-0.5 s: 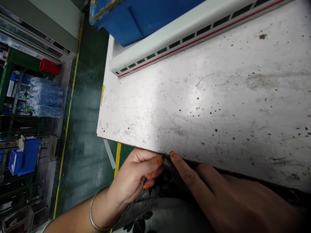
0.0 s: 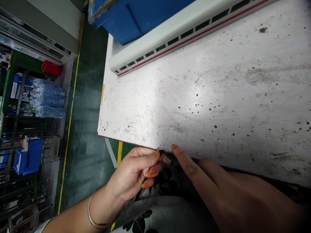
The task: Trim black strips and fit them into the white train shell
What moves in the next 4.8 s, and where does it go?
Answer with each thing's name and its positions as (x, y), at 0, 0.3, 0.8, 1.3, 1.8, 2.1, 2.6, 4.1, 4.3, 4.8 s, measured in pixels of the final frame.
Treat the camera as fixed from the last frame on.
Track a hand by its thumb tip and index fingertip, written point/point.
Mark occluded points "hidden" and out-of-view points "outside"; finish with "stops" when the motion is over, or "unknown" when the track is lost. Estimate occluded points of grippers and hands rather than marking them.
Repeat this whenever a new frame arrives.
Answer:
long black strip: (142, 182) (142, 186) (146, 185) (145, 184) (145, 184) (145, 184) (145, 186) (145, 186) (141, 191) (136, 199)
left hand: (162, 153)/(148, 170) (162, 153)/(151, 171) (166, 153)/(155, 174) (167, 154)/(155, 175) (166, 153)/(152, 176) (166, 154)/(152, 175) (166, 154)/(153, 175) (164, 154)/(153, 173) (160, 153)/(153, 174) (159, 154)/(167, 167)
right hand: (203, 179)/(176, 147) (202, 178)/(174, 148) (187, 180)/(170, 154) (201, 178)/(174, 149) (198, 181)/(175, 150) (192, 187)/(176, 149) (201, 183)/(175, 152) (207, 183)/(175, 152) (207, 188)/(175, 150) (208, 195)/(176, 152)

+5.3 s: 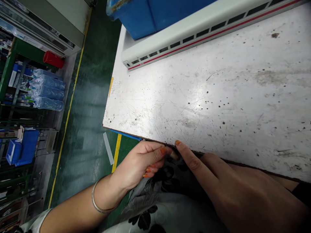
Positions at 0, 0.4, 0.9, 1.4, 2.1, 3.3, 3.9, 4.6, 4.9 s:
long black strip: (144, 181) (144, 174) (144, 172) (144, 172) (144, 172) (144, 174) (145, 173) (144, 184) (139, 198)
pointed metal trimming tool: (175, 150) (171, 147) (169, 146) (170, 147) (169, 146) (169, 147) (169, 146) (177, 150) (188, 154)
left hand: (169, 147)/(164, 164) (168, 146)/(154, 161) (168, 146)/(154, 160) (167, 146)/(152, 160) (167, 146)/(153, 159) (168, 147)/(151, 159) (168, 147)/(152, 159) (173, 157)/(164, 173) (172, 165)/(171, 185)
right hand: (210, 178)/(182, 145) (203, 175)/(178, 143) (200, 169)/(176, 144) (198, 171)/(178, 141) (188, 179)/(179, 141) (205, 167)/(177, 140) (206, 169)/(177, 142) (217, 181)/(180, 142) (205, 171)/(184, 143)

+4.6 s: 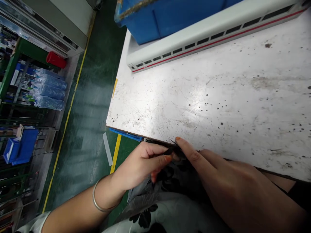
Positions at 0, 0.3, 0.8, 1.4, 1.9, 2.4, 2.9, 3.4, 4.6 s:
long black strip: (147, 180) (142, 192) (132, 214) (140, 188) (147, 179) (149, 176) (150, 173) stops
pointed metal trimming tool: (178, 148) (188, 151) (187, 169) (181, 151) (177, 147) stops
left hand: (174, 155)/(165, 170) (173, 162)/(172, 181) (168, 166)/(177, 179) (167, 145)/(173, 155) (169, 144)/(165, 161) (170, 144)/(163, 164) stops
right hand: (216, 177)/(181, 141) (204, 168)/(185, 141) (199, 182)/(182, 153) (217, 176)/(183, 141) (215, 179)/(182, 142) (208, 174)/(180, 140) (206, 169)/(180, 140) (199, 170)/(180, 141) (209, 178)/(181, 140)

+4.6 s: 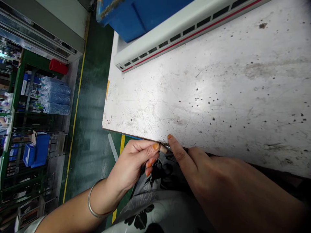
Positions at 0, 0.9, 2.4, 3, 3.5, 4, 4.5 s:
long black strip: (140, 173) (142, 173) (137, 182) (136, 183) (133, 176) (133, 173) (133, 171)
pointed metal trimming tool: (168, 148) (166, 146) (171, 148) (171, 148) (166, 148) (161, 146) (162, 146)
left hand: (161, 143)/(154, 164) (161, 144)/(152, 164) (158, 143)/(164, 154) (160, 147)/(165, 157) (158, 146)/(154, 162) (158, 146)/(147, 161) (157, 146)/(146, 161)
right hand: (200, 177)/(172, 139) (194, 172)/(170, 140) (212, 175)/(173, 139) (210, 174)/(172, 139) (200, 171)/(171, 139) (195, 166)/(168, 138) (193, 164)/(166, 138)

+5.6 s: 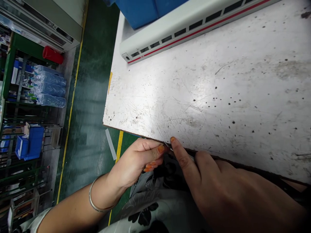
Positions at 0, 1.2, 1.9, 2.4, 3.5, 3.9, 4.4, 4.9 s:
long black strip: (140, 176) (141, 190) (135, 204) (118, 206) (99, 232) outside (122, 191) (142, 177)
pointed metal trimming tool: (171, 149) (177, 150) (178, 149) (177, 149) (179, 142) (178, 143) (185, 144) (178, 149)
left hand: (167, 147)/(153, 163) (160, 146)/(169, 158) (157, 148)/(167, 163) (159, 156)/(171, 158) (130, 147)/(157, 152) (131, 150)/(159, 156) (151, 141)/(168, 154) (162, 143)/(160, 163)
right hand: (206, 175)/(176, 142) (218, 181)/(181, 142) (206, 180)/(176, 146) (210, 173)/(183, 141) (190, 165)/(179, 147) (208, 171)/(177, 145) (224, 180)/(188, 139) (210, 172)/(182, 138)

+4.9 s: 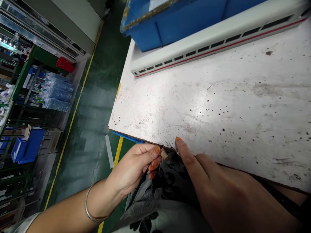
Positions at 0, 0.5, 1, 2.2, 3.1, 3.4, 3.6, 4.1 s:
pointed metal trimming tool: (177, 152) (171, 151) stops
right hand: (205, 174)/(180, 142) (200, 170)/(178, 144) (200, 171)/(176, 144) (199, 168)/(174, 145) (204, 175)/(176, 147) (200, 172)/(174, 145) (200, 172)/(174, 146) (203, 173)/(175, 146)

